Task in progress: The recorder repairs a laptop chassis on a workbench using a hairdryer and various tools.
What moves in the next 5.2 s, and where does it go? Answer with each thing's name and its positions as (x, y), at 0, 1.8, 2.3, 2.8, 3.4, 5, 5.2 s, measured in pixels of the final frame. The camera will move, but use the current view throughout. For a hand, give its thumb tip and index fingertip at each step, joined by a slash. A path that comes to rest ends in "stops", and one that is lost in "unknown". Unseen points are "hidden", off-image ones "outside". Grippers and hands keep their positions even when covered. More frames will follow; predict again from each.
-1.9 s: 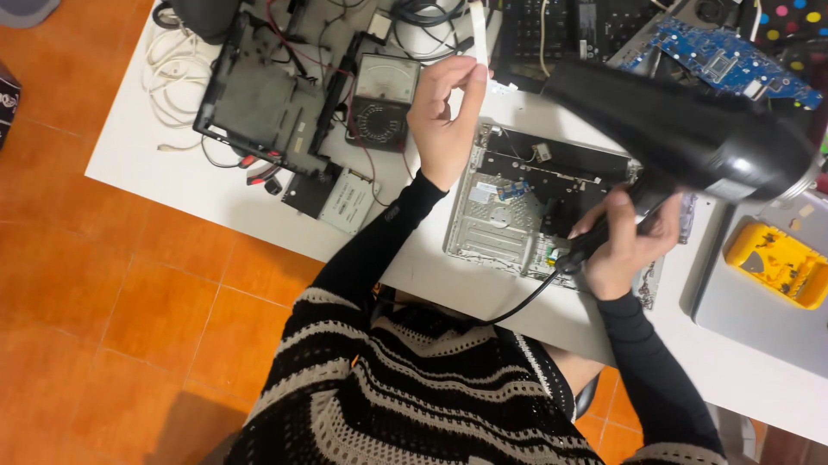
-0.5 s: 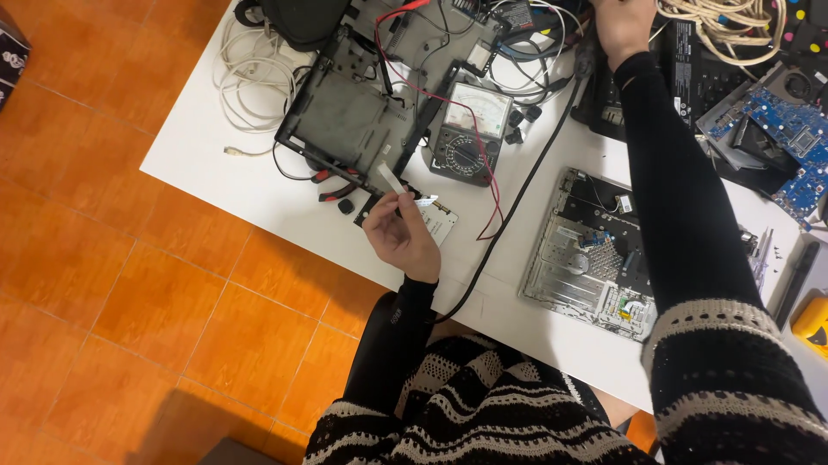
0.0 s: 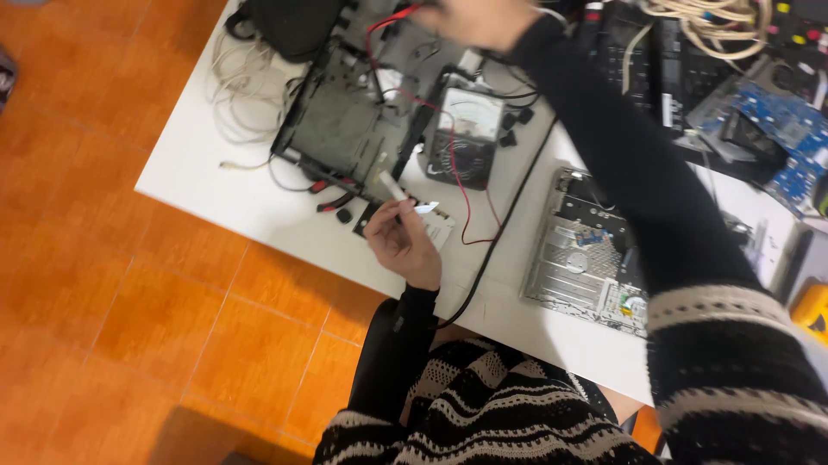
white ribbon cable: (400, 195) (459, 171) (661, 136) (657, 187) (649, 167) (565, 172) (576, 173)
red and black multimeter probes: (408, 12) hidden outside outside (792, 283) hidden hidden
left hand: (408, 209)/(392, 211) (467, 187)/(455, 184) (657, 151)/(657, 139) (652, 196)/(661, 177) (650, 178)/(653, 145) (572, 186)/(570, 179) (573, 190)/(570, 176)

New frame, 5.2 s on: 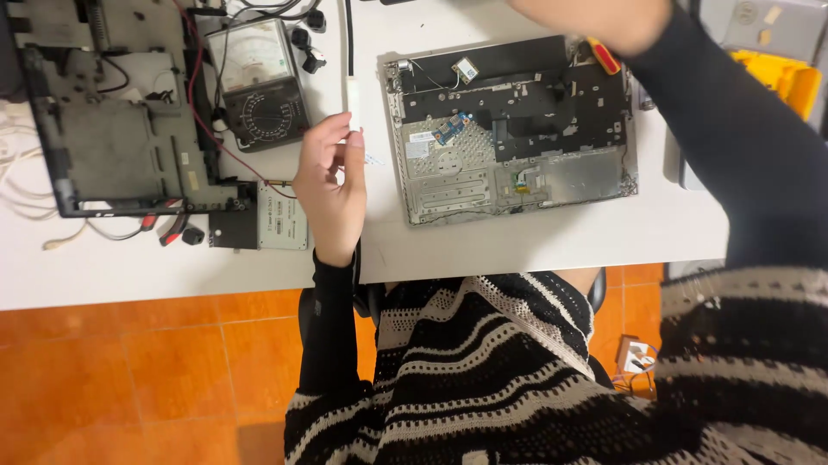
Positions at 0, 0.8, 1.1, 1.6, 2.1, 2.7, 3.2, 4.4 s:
white ribbon cable: (356, 114) (367, 67) (371, 68) (374, 56) (442, 48) (443, 46) (432, 41) (432, 41)
small blue circuit board: (452, 128) (452, 151) (447, 143) (473, 51) (458, 50) stops
left hand: (355, 139)/(346, 123) (374, 77)/(354, 49) (381, 84)/(359, 56) (386, 71)/(373, 44) (444, 45)/(461, 40) (436, 60)/(442, 37) (441, 115)/(435, 85) (485, 149)/(470, 135)

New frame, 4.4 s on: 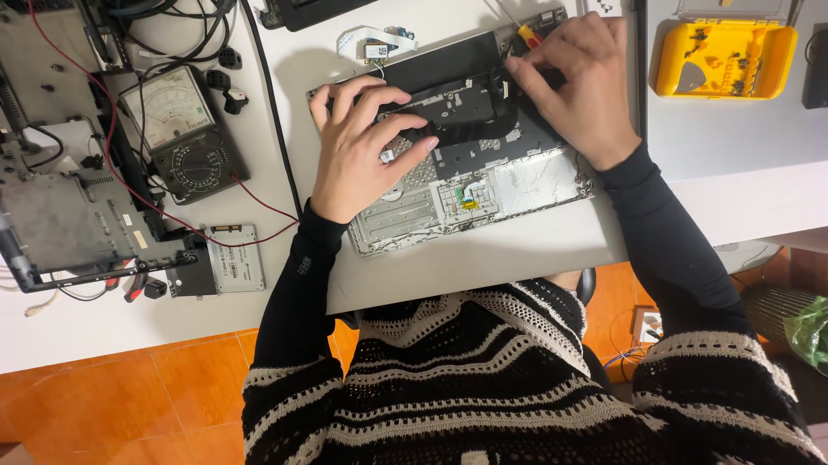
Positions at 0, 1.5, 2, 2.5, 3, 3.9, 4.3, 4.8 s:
clear-handled screwdriver: (602, 33) (602, 33) (602, 33) (641, 28) (639, 24) (647, 46) (635, 55) hidden
left hand: (432, 142)/(415, 129) (432, 120)/(423, 95) (431, 113)/(414, 98) (422, 98)/(416, 91) (423, 96)/(413, 92) (411, 105)/(406, 102) (422, 115)/(415, 109) (447, 168)/(448, 120)
right hand: (525, 74)/(534, 69) (590, 66)/(600, 43) (646, 45)/(647, 37) (617, 65)/(635, 54) (621, 64)/(634, 53) (634, 80)/(643, 72) (608, 99)/(620, 89) unknown

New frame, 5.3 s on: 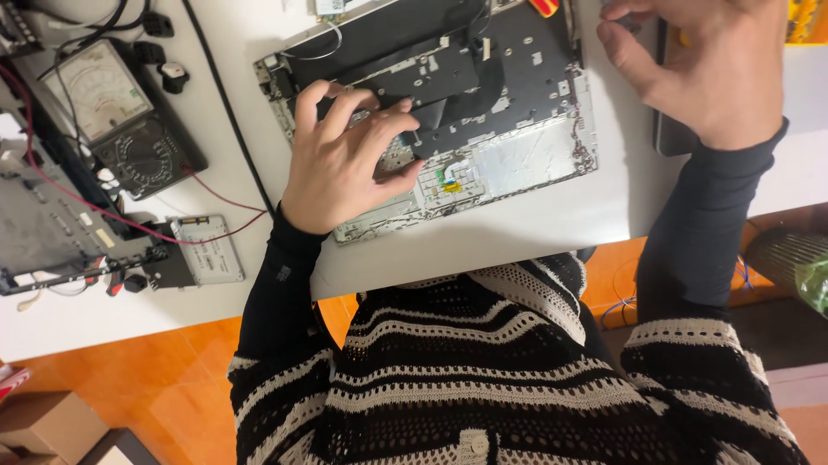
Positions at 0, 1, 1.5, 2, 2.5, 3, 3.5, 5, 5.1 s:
left hand: (414, 154)/(404, 121) (420, 162)/(406, 126) (421, 167)/(408, 131) (421, 168)/(410, 130) (422, 165)/(390, 113) (421, 164)/(387, 101) (420, 164)/(388, 99) (419, 176)/(373, 101) (419, 175)/(374, 102)
right hand: (727, 62)/(715, 58) (585, 65)/(576, 38) (580, 38)/(582, 23) (576, 42)/(567, 24) (642, 18)/outside (642, 23)/(635, 8) (610, 45)/(603, 35) (629, 18)/outside (660, 8)/outside

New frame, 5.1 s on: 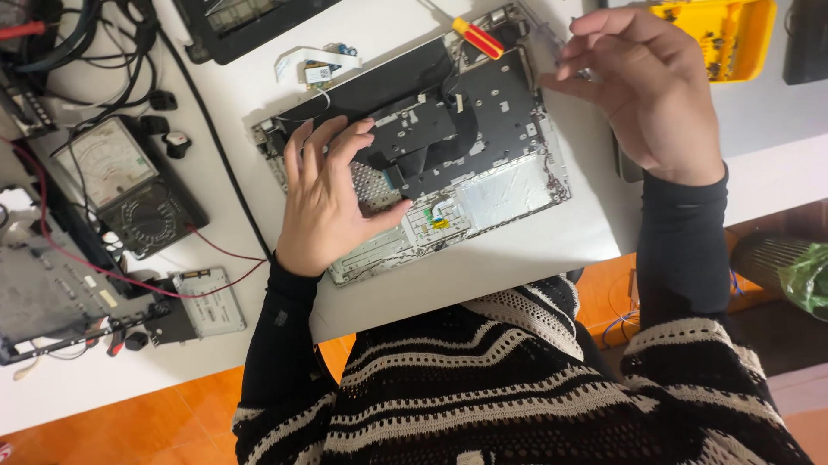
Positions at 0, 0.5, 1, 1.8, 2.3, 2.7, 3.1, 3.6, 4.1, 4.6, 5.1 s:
left hand: (407, 201)/(364, 136) (407, 198)/(364, 138) (407, 202)/(359, 135) (384, 198)/(349, 147) (363, 173)/(361, 139) (363, 163)/(373, 140) (372, 146)/(367, 145) (377, 138)/(376, 136) (341, 145)/(334, 117) (225, 160)/(207, 142) (225, 161)/(183, 142)
right hand: (603, 53)/(583, 39) (612, 46)/(597, 29) (603, 51)/(588, 30) (564, 68)/(556, 59) (559, 69)/(554, 66) (552, 79)/(542, 70) (559, 81)/(544, 69) (558, 81)/(545, 70) (560, 86)/(551, 75) (572, 80)/(574, 95) (729, 1)/(710, 57)

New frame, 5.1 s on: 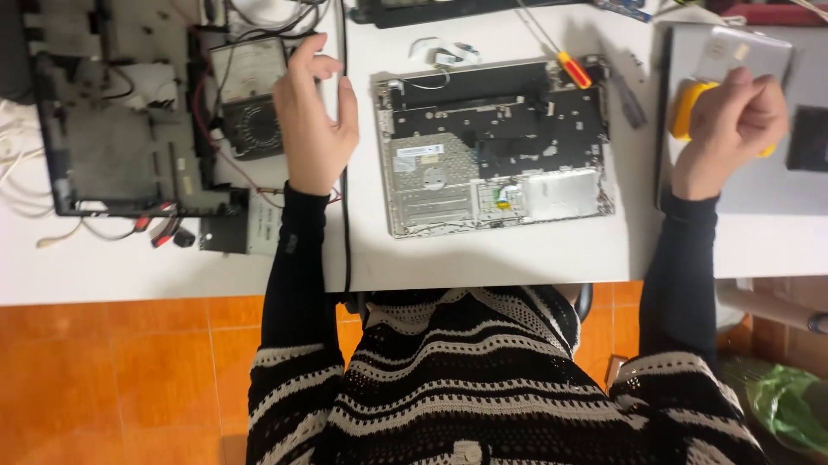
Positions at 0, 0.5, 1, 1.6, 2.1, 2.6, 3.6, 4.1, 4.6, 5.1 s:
black hair dryer: hidden hidden hidden outside outside (711, 224) (713, 228) (566, 215) (484, 89) (745, 142)
left hand: (348, 78)/(328, 48) (352, 68)/(343, 55) (331, 65)/(321, 48) (268, 68)/(274, 42) (269, 47)/(279, 21) (390, 88)/(385, 64) (356, 82)/(358, 62) (294, 78)/(313, 33) (288, 66)/(306, 27) (302, 72)/(317, 40)
right hand: (746, 71)/(724, 112) (710, 61)/(724, 60) outside outside outside (667, 266)/(722, 221) (671, 262)/(693, 237) (544, 259)/(575, 199) (489, 168)/(499, 147) (671, 200)/(682, 204)

